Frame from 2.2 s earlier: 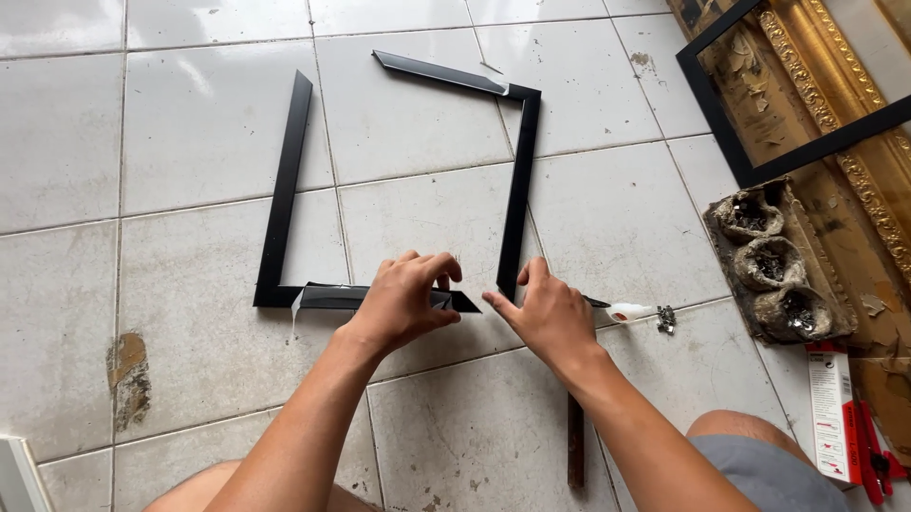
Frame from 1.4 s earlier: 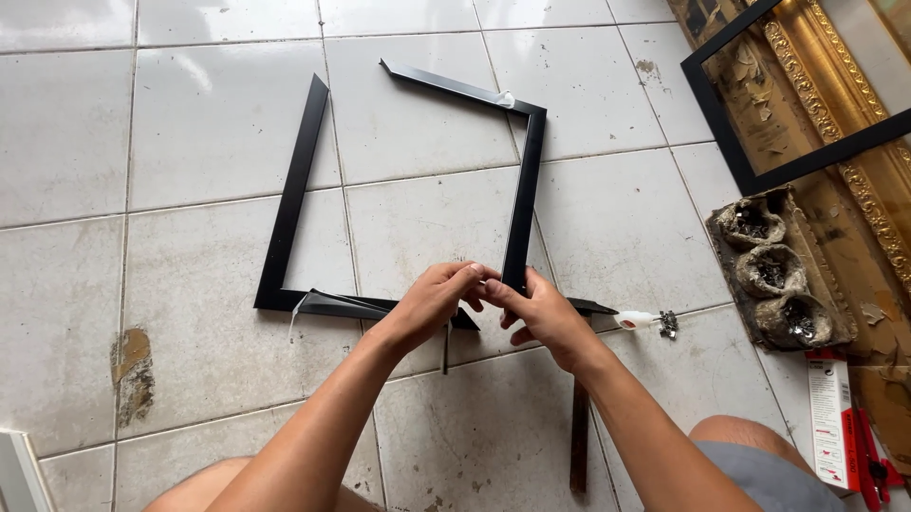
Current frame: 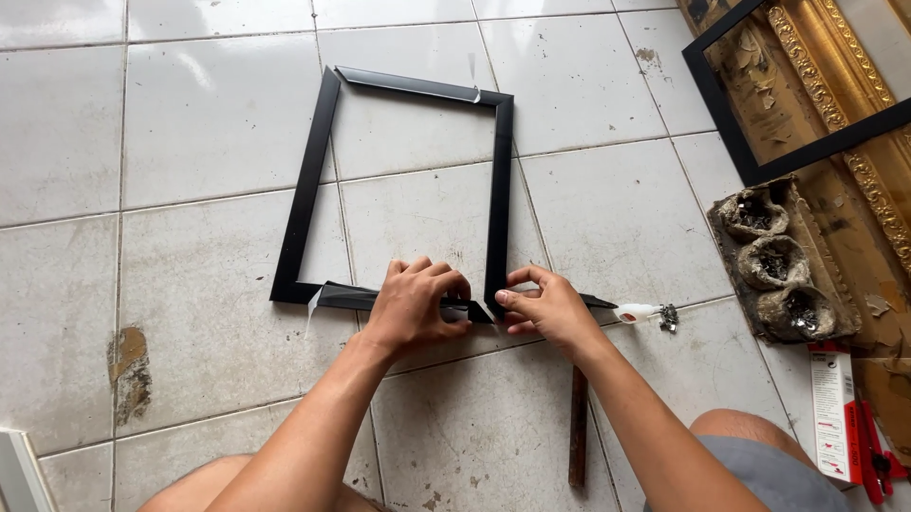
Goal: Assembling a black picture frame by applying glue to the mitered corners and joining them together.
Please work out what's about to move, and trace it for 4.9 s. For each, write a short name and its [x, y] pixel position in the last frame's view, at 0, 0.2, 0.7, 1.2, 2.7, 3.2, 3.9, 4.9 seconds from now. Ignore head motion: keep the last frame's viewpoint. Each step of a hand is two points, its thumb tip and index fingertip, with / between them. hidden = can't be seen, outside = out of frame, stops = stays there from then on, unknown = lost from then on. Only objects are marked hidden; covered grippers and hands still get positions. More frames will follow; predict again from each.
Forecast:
black L-shaped frame half: [303, 202] [303, 201] [301, 202] [301, 203] [274, 200] [258, 191] [250, 193] [293, 191]
black L-shaped frame half: [501, 192] [497, 192] [493, 190] [490, 189] [490, 175] [485, 174] [485, 174] [487, 186]
left hand: [467, 324]/[461, 300] [468, 326]/[461, 301] [467, 322]/[462, 299] [470, 323]/[462, 300] [438, 322]/[437, 298] [432, 301]/[425, 277] [432, 301]/[425, 275] [457, 319]/[458, 294]
right hand: [497, 295]/[506, 285] [492, 297]/[502, 287] [483, 280]/[503, 295] [483, 279]/[504, 298] [516, 304]/[521, 302] [470, 335]/[510, 288] [440, 345]/[473, 367] [479, 281]/[488, 290]

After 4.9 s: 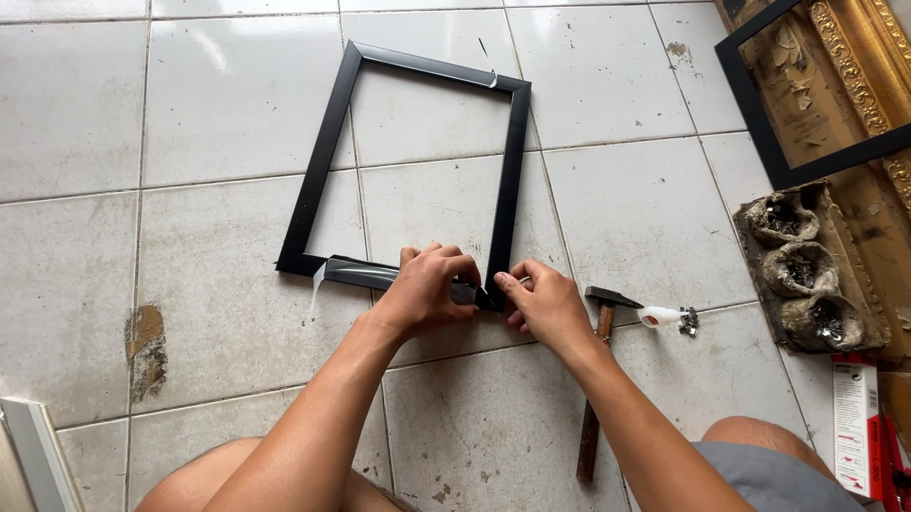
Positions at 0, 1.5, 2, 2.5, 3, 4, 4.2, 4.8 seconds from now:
black L-shaped frame half: [313, 176] [313, 176] [312, 180] [290, 200] [290, 200] [287, 202] [290, 203] [280, 213]
black L-shaped frame half: [510, 179] [506, 178] [506, 179] [483, 175] [483, 173] [479, 174] [482, 174] [472, 170]
left hand: [472, 313]/[475, 288] [478, 307]/[468, 288] [480, 310]/[464, 289] [477, 309]/[494, 257] [481, 311]/[497, 274] [480, 310]/[500, 273] [481, 309]/[502, 272] [478, 303]/[496, 265]
right hand: [497, 276]/[505, 285] [493, 272]/[511, 296] [492, 275]/[510, 299] [495, 278]/[504, 296] [496, 293]/[502, 310] [486, 281]/[508, 315] [520, 318]/[519, 316] [642, 344]/[680, 301]

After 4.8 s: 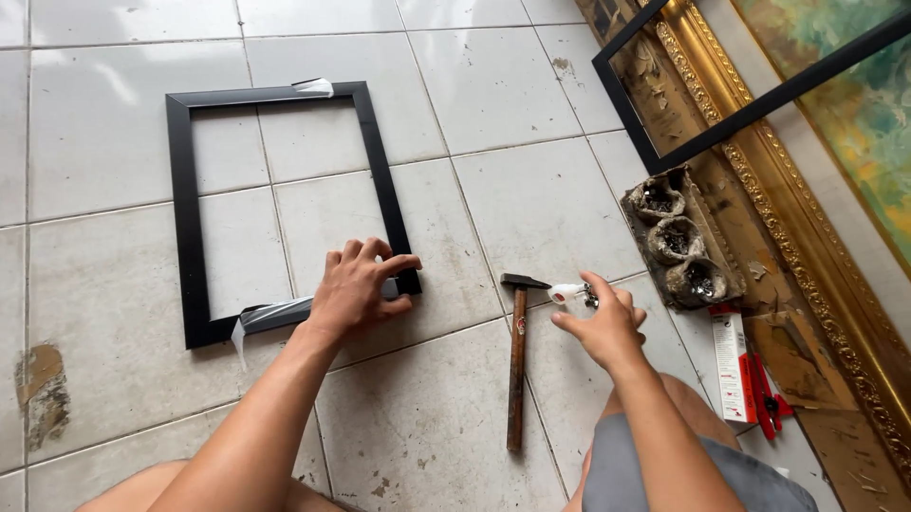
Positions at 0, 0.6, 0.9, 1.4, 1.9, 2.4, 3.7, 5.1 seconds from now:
small white glue bottle: [565, 294] [468, 280] [454, 304] [443, 311] [443, 310] [444, 308] [444, 306] [528, 247]
right hand: [555, 319]/[584, 278] [460, 290]/[465, 276] [447, 317]/[457, 312] [442, 318]/[454, 322] [439, 318]/[453, 320] [438, 316]/[450, 320] [439, 314]/[450, 319] [423, 292]/[424, 276]

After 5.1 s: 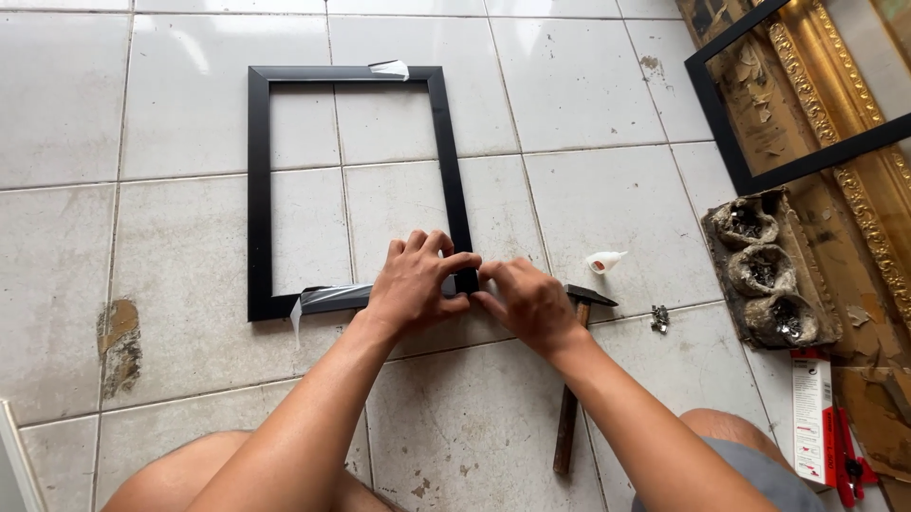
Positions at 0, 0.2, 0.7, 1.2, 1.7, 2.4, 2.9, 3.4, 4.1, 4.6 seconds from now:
black L-shaped frame half: [259, 206] [257, 206] [239, 227] [239, 227] [230, 172] [327, 161] [327, 174] [362, 103] [474, 164] [475, 157]
black L-shaped frame half: [448, 168] [447, 166] [425, 160] [427, 160] [425, 162] [443, 319] [454, 325] [298, 269] [286, 177] [289, 171]
left hand: [462, 300]/[476, 265] [460, 297]/[477, 263] [458, 290]/[473, 260] [472, 282]/[472, 282] [286, 193]/[241, 197] [348, 191]/[320, 167] [378, 201]/[369, 194] [405, 213]/[396, 203] [459, 291]/[460, 262] [464, 291]/[462, 260]
right hand: [481, 293]/[485, 278] [513, 296]/[495, 278] [518, 277]/[505, 312] [532, 276]/[507, 299] [477, 234]/[481, 211] [470, 209]/[477, 202] [448, 131]/[426, 119] [466, 160]/[472, 148] [499, 274]/[498, 280] [486, 286]/[491, 294]

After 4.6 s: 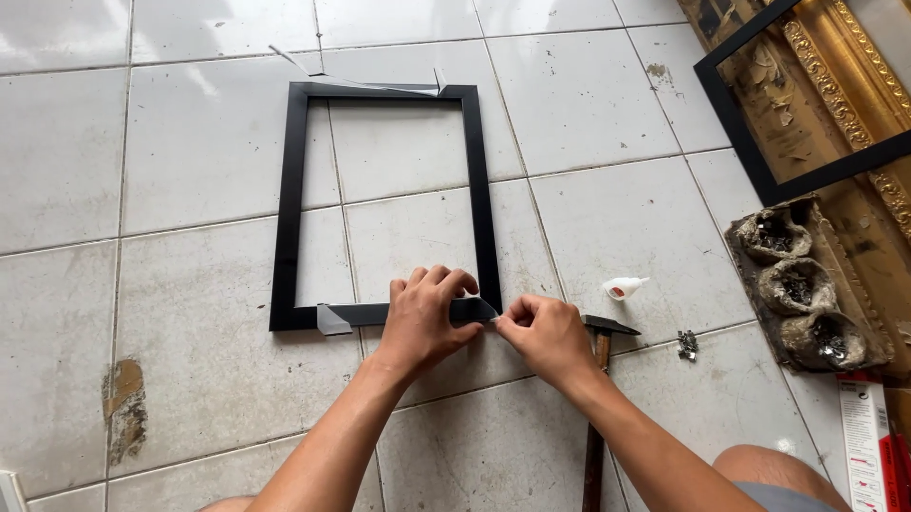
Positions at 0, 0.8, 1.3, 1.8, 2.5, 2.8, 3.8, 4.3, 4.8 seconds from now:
left hand: [476, 327]/[473, 295] [476, 321]/[467, 286] [475, 326]/[469, 300] [468, 326]/[483, 272] [471, 325]/[475, 279] [471, 324]/[474, 282] [469, 321]/[465, 297] stops
right hand: [499, 322]/[504, 330] [495, 279]/[514, 309] [485, 281]/[514, 318] [496, 310]/[514, 315] [496, 280]/[511, 312] [495, 287]/[509, 315] stops

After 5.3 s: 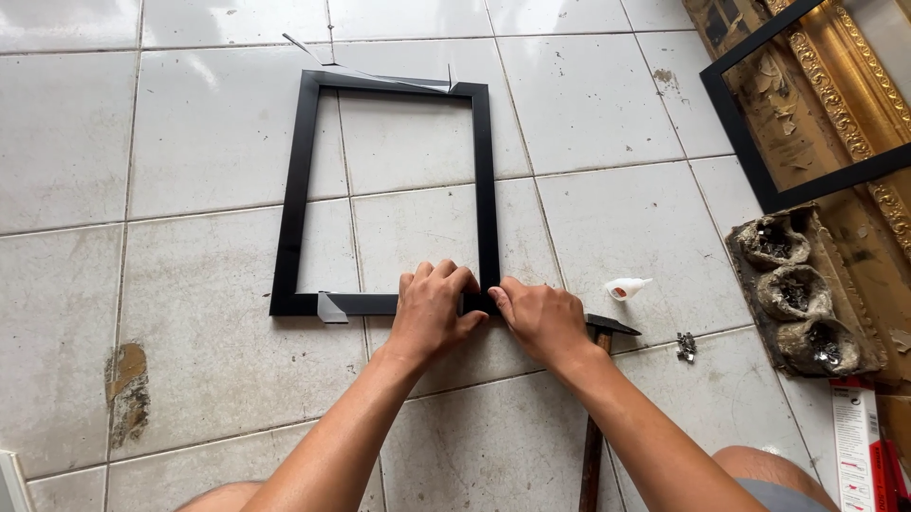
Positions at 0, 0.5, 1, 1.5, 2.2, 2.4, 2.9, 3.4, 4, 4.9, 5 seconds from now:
left hand: [479, 317]/[474, 293] [479, 317]/[475, 292] [481, 318]/[501, 268] [484, 319]/[498, 289] [485, 318]/[501, 289] [484, 319]/[501, 288] [481, 316]/[501, 287] [483, 317]/[503, 286] [484, 320]/[499, 290] [480, 315]/[500, 281] [479, 314]/[499, 279]
right hand: [495, 291]/[513, 309] [495, 288]/[513, 307] [497, 297]/[511, 308] [486, 292]/[507, 322] [495, 301]/[498, 320] [499, 300]/[495, 324] [504, 305]/[498, 328] [500, 304]/[499, 330] [492, 289]/[500, 329] [611, 304]/[654, 275] [614, 288]/[621, 274]

